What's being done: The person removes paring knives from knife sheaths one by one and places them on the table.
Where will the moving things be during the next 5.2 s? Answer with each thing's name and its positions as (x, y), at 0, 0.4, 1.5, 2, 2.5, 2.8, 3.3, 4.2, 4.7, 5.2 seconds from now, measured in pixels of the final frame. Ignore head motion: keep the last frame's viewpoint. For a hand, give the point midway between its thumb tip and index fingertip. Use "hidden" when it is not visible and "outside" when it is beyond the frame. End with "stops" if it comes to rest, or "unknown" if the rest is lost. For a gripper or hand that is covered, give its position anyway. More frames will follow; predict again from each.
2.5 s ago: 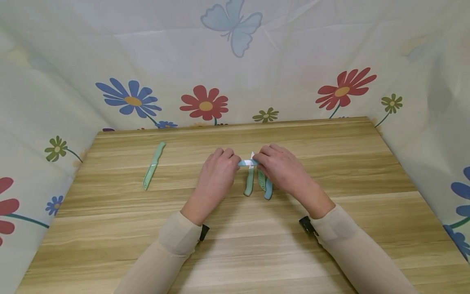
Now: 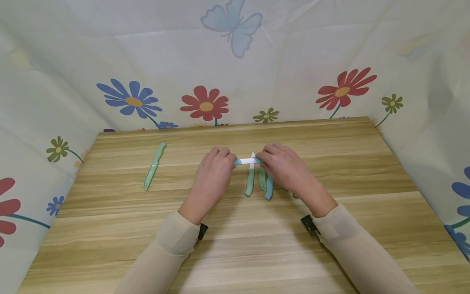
blue-handled paring knife: (239, 162) (238, 162) (235, 161) (234, 161) (232, 160) (232, 160) (229, 159) (226, 157) (223, 158) (220, 159)
left hand: (229, 163) (229, 163) (227, 162) (225, 161) (224, 160) (223, 160) (221, 159) (218, 159) (215, 160) (212, 161)

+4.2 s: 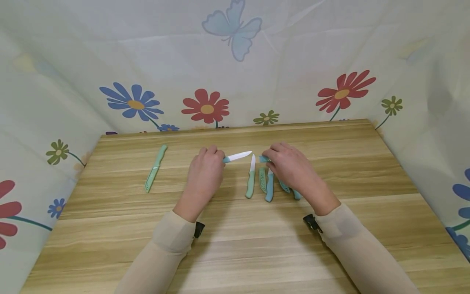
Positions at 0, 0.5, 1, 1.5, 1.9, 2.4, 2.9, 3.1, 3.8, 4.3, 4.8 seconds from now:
blue-handled paring knife: (227, 159) (224, 160) (221, 161) (218, 164) (217, 165) (218, 167) (223, 169) (226, 168) (231, 169) (234, 170) (235, 170)
blue knife sheath: (264, 159) (262, 159) (254, 160) (244, 165) (237, 167) (232, 168) (240, 186) stops
left hand: (218, 161) (216, 162) (213, 163) (211, 167) (209, 170) (209, 173) (214, 174) (217, 175) (222, 176) (224, 177) (227, 177)
right hand: (260, 160) (257, 160) (249, 162) (241, 168) (233, 169) (231, 171) (233, 172) (234, 173) (235, 173) stops

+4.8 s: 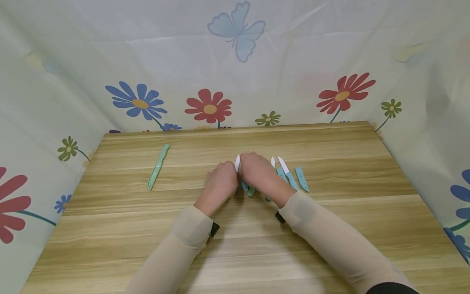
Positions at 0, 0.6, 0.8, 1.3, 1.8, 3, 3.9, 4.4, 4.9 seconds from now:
left hand: (229, 176) (227, 178) (227, 178) (225, 171) (218, 161) (176, 149) (164, 149) stops
right hand: (240, 171) (239, 171) (239, 172) (238, 170) (233, 169) (215, 176) (211, 179) (210, 180) (207, 180)

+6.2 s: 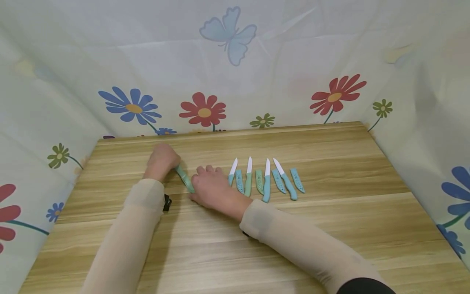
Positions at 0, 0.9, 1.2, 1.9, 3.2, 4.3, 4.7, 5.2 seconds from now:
green paring knife with green sheath: (181, 171) (185, 175) (188, 171) (199, 160) (232, 155) (243, 161) stops
left hand: (170, 162) (171, 161) (174, 158) (181, 143) (205, 148) (217, 155) stops
right hand: (190, 192) (196, 187) (199, 185) (214, 176) (248, 159) (258, 160) stops

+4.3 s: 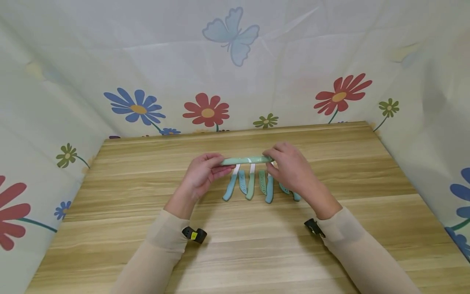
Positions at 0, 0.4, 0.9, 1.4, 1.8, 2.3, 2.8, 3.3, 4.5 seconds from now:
left hand: (220, 156) (220, 157) (221, 155) (235, 160) (238, 164) (237, 164) (236, 164) (239, 167) (239, 169)
right hand: (260, 160) (260, 163) (260, 162) (259, 163) (259, 163) (258, 163) (257, 163) (250, 167) (251, 168)

